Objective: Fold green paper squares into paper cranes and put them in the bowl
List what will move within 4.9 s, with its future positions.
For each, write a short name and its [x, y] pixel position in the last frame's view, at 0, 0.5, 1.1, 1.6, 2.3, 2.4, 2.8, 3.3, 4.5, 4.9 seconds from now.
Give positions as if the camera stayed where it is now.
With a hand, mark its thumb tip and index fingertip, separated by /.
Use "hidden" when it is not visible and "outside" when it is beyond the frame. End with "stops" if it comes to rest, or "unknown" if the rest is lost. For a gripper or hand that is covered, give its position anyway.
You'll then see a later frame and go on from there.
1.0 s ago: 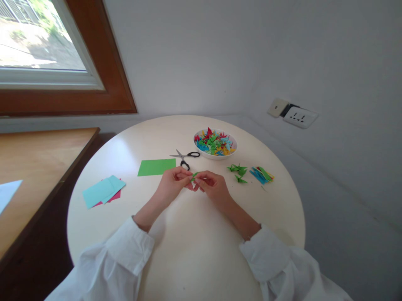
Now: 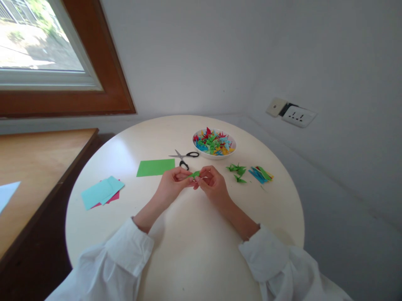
partly folded green paper crane: [195, 176] [197, 175] [199, 178] [201, 177] [196, 183] [196, 183] [198, 183] [198, 183] [193, 178] [189, 175]
left hand: [199, 178]/[192, 176] [200, 180]/[193, 177] [200, 180]/[196, 174] [201, 179]/[195, 190] [201, 182]/[197, 194] [201, 181]/[198, 193] [200, 177]/[195, 191] [201, 178]/[194, 192] [203, 182]/[199, 185] [195, 176]/[189, 177]
right hand: [195, 178]/[201, 175] [194, 178]/[198, 183] [196, 176]/[201, 187] [196, 176]/[200, 186] [196, 175]/[202, 189] [197, 175]/[202, 189] [195, 176]/[202, 191] [197, 175]/[203, 189] [198, 172]/[200, 188] [198, 176]/[198, 169]

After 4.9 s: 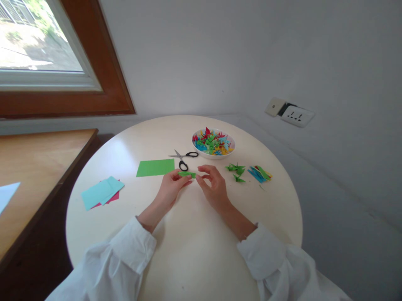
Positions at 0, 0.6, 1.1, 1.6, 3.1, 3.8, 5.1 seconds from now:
right hand: [197, 176]/[197, 169] [192, 180]/[189, 175] [195, 177]/[191, 174] [195, 176]/[194, 170] [196, 176]/[196, 174] [195, 177]/[195, 175] [194, 177]/[194, 177]

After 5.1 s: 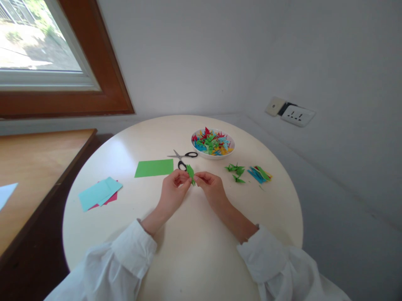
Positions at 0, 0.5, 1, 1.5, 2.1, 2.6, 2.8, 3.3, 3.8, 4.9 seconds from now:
left hand: [193, 179]/[190, 180] [194, 180]/[186, 170] [196, 180]/[193, 182] [193, 176]/[189, 181] [193, 176]/[186, 181] [192, 176]/[183, 184] [193, 176]/[184, 183] [192, 175]/[183, 183] [193, 176]/[182, 183] [191, 175]/[185, 169]
right hand: [194, 177]/[193, 178] [194, 178]/[192, 180] [194, 178]/[194, 178] [191, 179]/[193, 183] [190, 180]/[190, 184] [190, 180]/[191, 186] stops

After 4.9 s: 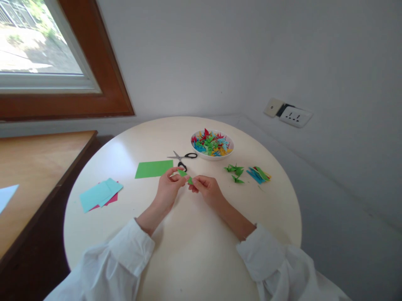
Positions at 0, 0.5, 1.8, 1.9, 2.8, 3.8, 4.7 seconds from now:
left hand: [191, 176]/[184, 170] [190, 176]/[182, 168] [195, 183]/[188, 173] [196, 183]/[189, 174] [195, 182]/[191, 180] [195, 180]/[192, 181] [196, 181]/[187, 178]
right hand: [190, 180]/[190, 188] [193, 176]/[194, 186] [192, 179]/[196, 177] stops

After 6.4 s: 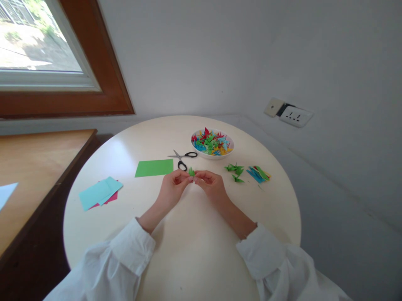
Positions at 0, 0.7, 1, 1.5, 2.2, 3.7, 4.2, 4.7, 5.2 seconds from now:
left hand: [195, 177]/[191, 180] [196, 179]/[191, 172] [196, 179]/[192, 172] [196, 178]/[190, 173] [198, 180]/[191, 176] [194, 177]/[190, 176] [193, 177]/[190, 175] [191, 174]/[188, 174] [194, 177]/[187, 170]

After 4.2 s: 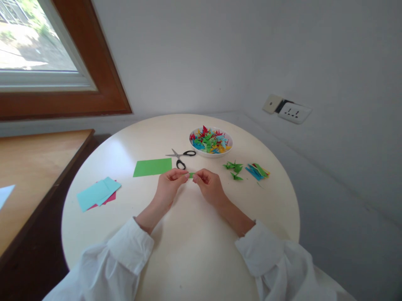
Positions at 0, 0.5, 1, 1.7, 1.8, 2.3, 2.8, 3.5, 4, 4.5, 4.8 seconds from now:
right hand: [193, 175]/[193, 181] [190, 178]/[188, 174] [192, 176]/[190, 176] [194, 176]/[190, 174] [194, 176]/[190, 174] [194, 175]/[189, 176] [195, 174]/[193, 174] [194, 175]/[194, 177] [194, 174]/[194, 175] [192, 179]/[192, 180] [194, 176]/[193, 174]

